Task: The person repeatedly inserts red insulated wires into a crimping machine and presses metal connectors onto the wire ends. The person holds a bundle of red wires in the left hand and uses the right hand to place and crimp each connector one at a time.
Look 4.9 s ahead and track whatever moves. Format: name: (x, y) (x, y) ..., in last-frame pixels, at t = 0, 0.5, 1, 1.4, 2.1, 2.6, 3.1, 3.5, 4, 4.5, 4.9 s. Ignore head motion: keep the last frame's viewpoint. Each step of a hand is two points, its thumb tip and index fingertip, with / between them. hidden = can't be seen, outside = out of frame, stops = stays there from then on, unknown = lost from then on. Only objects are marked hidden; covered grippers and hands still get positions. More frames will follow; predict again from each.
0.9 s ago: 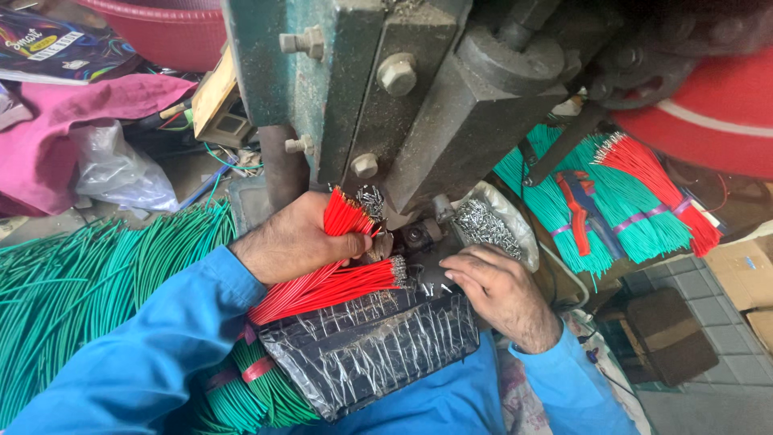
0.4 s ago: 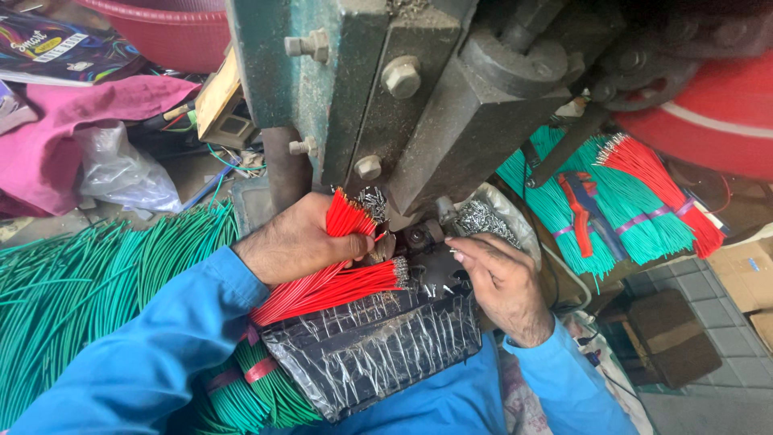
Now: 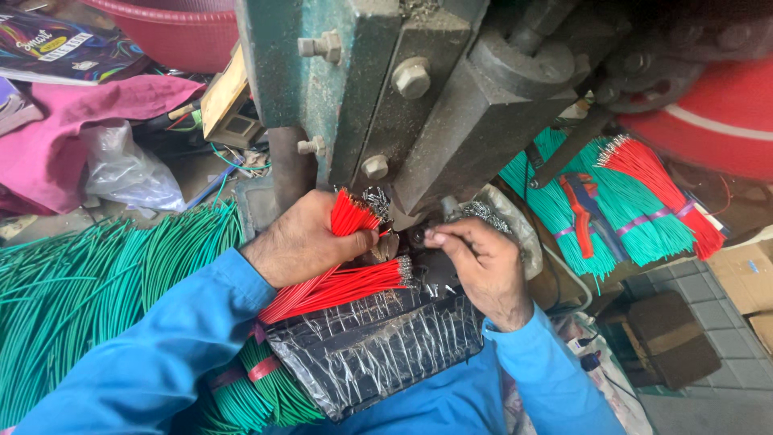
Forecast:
small metal connector: (429, 236) (393, 232) (391, 236) (399, 251) hidden hidden hidden hidden hidden hidden hidden
small metal connector: hidden hidden hidden (432, 269) (401, 232) (390, 232) hidden hidden hidden hidden hidden
small metal connector: hidden hidden hidden hidden hidden hidden (433, 266) (429, 245) (390, 233) (387, 233) hidden
right hand: (443, 237)/(436, 231) (404, 234)/(398, 234) (403, 235)/(400, 235) (437, 276)/(430, 264) (417, 239)/(414, 229) (402, 237)/(399, 234) (436, 275)/(432, 265) (433, 253)/(428, 243) (403, 235)/(398, 232) (400, 237)/(396, 235) (452, 284)/(446, 270)

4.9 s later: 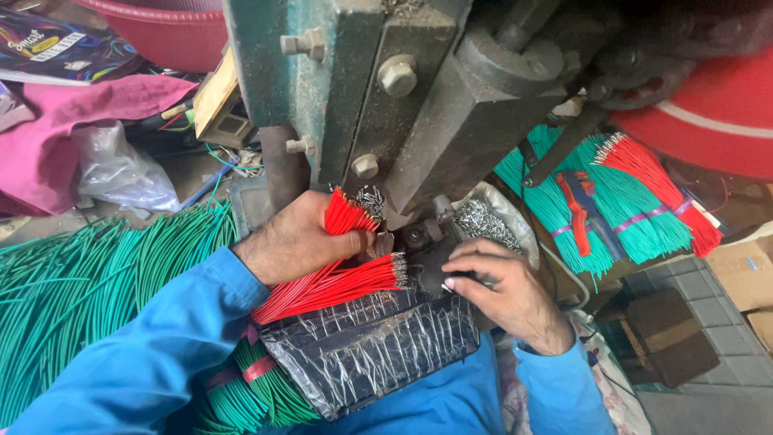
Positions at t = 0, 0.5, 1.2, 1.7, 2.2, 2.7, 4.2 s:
small metal connector: (446, 286) (396, 230) (381, 233) hidden hidden hidden hidden
pinch of small metal connectors: hidden hidden hidden (484, 240) (493, 245) (435, 295) (433, 300)
right hand: (449, 283)/(443, 269) (413, 234)/(405, 227) (399, 241)/(394, 234) (485, 241)/(482, 227) (492, 238)/(487, 234) (444, 289)/(441, 282) (411, 264)/(404, 238)

